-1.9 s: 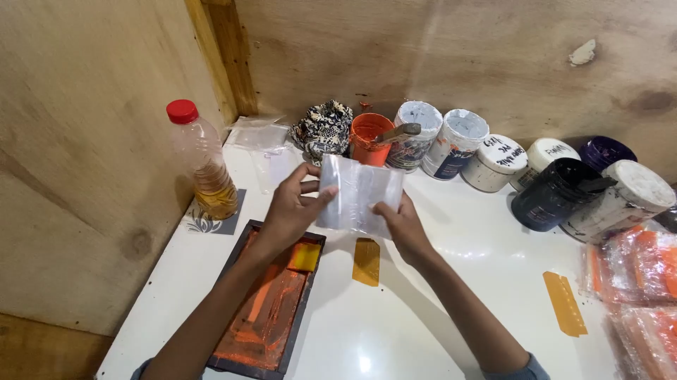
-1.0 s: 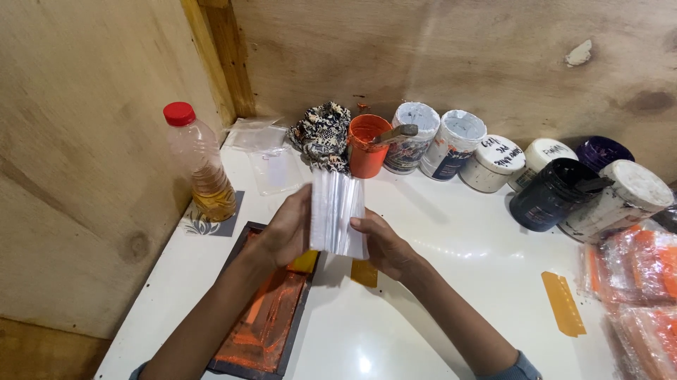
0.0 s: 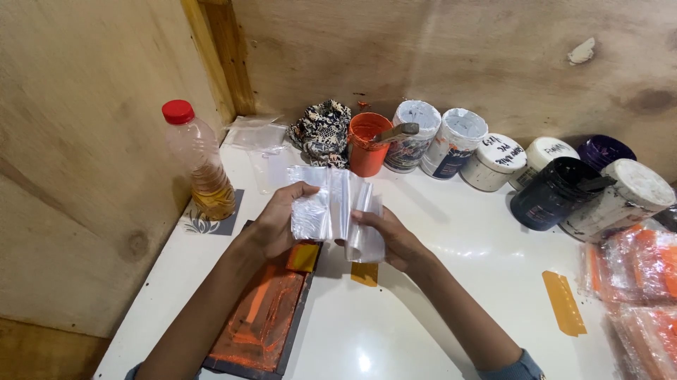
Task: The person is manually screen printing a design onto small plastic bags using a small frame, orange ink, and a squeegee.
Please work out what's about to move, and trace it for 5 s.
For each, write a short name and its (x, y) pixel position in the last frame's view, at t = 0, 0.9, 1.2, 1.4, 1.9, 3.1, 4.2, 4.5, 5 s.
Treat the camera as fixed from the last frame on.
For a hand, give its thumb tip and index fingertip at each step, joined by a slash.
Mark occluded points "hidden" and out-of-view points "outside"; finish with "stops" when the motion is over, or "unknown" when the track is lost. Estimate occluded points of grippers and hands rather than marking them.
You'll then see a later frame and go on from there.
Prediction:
stack of clear plastic bags: (336, 209) (323, 176) (293, 171) (282, 182) (281, 181) (273, 165) (289, 183) stops
single clear plastic bag strip: hidden hidden hidden hidden hidden hidden (288, 162) (292, 151) (368, 109)
left hand: (321, 188)/(332, 199) (279, 136)/(271, 131) (261, 104)/(260, 92) (264, 106)/(269, 95) (274, 146)/(281, 131) (295, 189)/(293, 176) (272, 182)/(278, 161) (272, 181)/(276, 162) (294, 172)/(274, 148)
right hand: (349, 212)/(346, 208) (348, 182)/(349, 167) (324, 185)/(325, 168) (316, 192)/(310, 176) (321, 189)/(315, 184) (310, 174)/(313, 168) (306, 147)/(300, 149) (318, 133)/(309, 133) (442, 49)/(454, 59)

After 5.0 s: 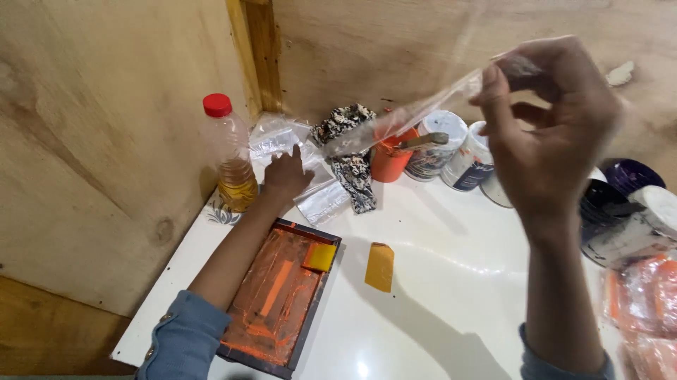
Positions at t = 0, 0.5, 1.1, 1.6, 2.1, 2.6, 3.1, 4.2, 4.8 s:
single clear plastic bag strip: (407, 114) (514, 170) (493, 287) (478, 291) (475, 294) (480, 302) (479, 299) (485, 304) (485, 304)
left hand: (314, 171)/(296, 145) (422, 263)/(437, 204) (416, 270)/(402, 234) (409, 279)/(407, 255) (420, 282)/(418, 254) (441, 306)/(434, 271) (439, 305)/(430, 270) outside (258, 277)/(242, 249)
right hand: (490, 60)/(501, 71) (594, 122)/(613, 137) (588, 286)/(591, 281) (554, 309)/(552, 312) (529, 292)/(550, 280) (462, 308)/(464, 275) (527, 311)/(539, 288) (412, 216)/(411, 227) (327, 299)/(340, 266)

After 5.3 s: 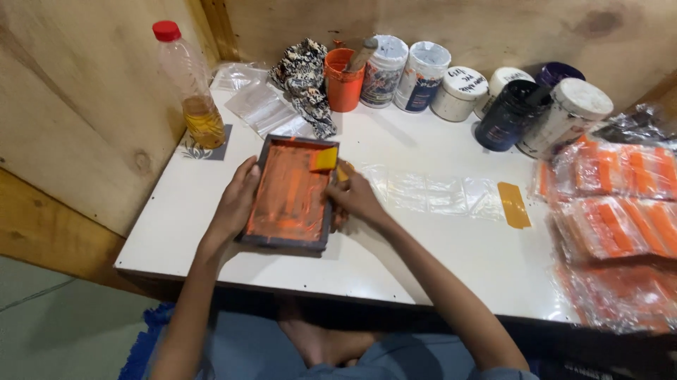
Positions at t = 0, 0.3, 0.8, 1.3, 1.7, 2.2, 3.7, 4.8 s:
black screen printing frame with orange ink: (291, 193) (345, 182) (381, 173) (389, 154) (373, 182) (370, 182) stops
yellow squeegee: (324, 158) (324, 158) (324, 158) (324, 158) (324, 158) (324, 158) (386, 144) (385, 135)
left hand: (256, 167)/(255, 155) (310, 163)/(304, 145) (344, 160)/(345, 133) (347, 138)/(346, 113) (343, 165)/(339, 138) (340, 166)/(338, 140) (338, 145)/(341, 128) (345, 158)/(346, 132)
right hand: (323, 191)/(335, 159) (378, 171)/(382, 153) (418, 164)/(416, 152) (429, 146)/(428, 131) (409, 173)/(411, 159) (398, 178)/(405, 161) (384, 150)/(384, 136) (393, 148)/(391, 135)

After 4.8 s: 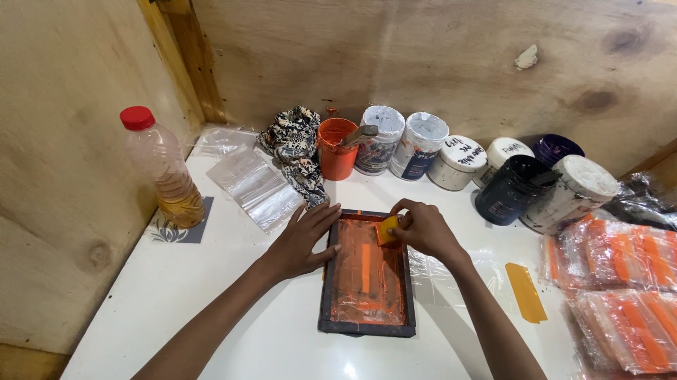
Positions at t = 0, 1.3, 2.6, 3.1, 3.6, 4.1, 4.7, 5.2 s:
stack of clear plastic bags: (255, 187) (242, 168) (229, 164) stops
yellow squeegee: (388, 230) (379, 218) (378, 220) (374, 220) (373, 221) (372, 225) (370, 227) (364, 232)
left hand: (341, 248)/(342, 214) (246, 198)/(251, 192) (338, 252)/(341, 213) stops
right hand: (394, 233)/(391, 216) (393, 219)/(383, 209) (387, 223)/(381, 215) (383, 226)/(378, 221) (384, 229)/(378, 230) (380, 235)/(377, 235) (376, 235)/(375, 235) (370, 239)/(374, 248)

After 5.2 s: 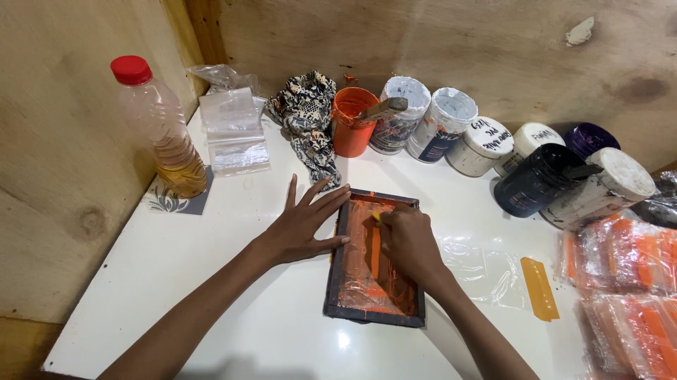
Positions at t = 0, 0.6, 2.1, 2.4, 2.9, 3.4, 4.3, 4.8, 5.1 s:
yellow squeegee: (379, 216) (377, 223) (375, 228) (376, 234) (376, 239) (376, 248) (374, 265) (373, 283) (386, 256)
right hand: (382, 223)/(385, 232) (383, 231)/(384, 235) (384, 237)/(380, 231) (391, 242)/(382, 235) (393, 247)/(379, 243) (397, 255)/(381, 251) (388, 278)/(380, 263) (387, 297)/(379, 282) (407, 263)/(390, 251)

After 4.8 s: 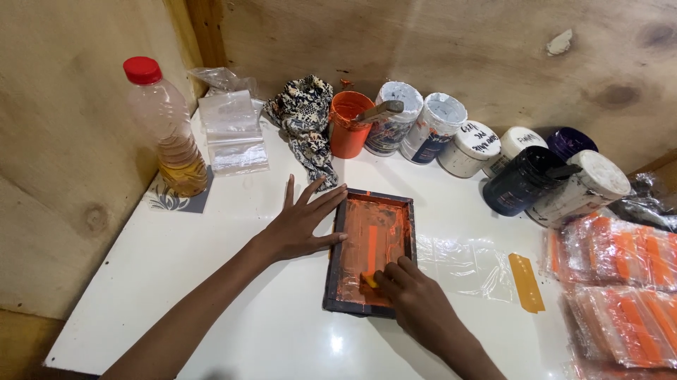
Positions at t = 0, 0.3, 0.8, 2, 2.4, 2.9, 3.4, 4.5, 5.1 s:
yellow squeegee: (370, 279) (384, 251) (381, 263) (376, 275) (375, 274) (374, 266) (373, 261) (372, 249) (372, 228)
right hand: (384, 292)/(377, 278) (404, 257)/(388, 246) (387, 256)/(377, 245) (379, 274)/(375, 264) (377, 273)/(374, 265) (378, 267)/(376, 258) (375, 262)/(373, 251) (378, 249)/(371, 238) (380, 228)/(375, 217)

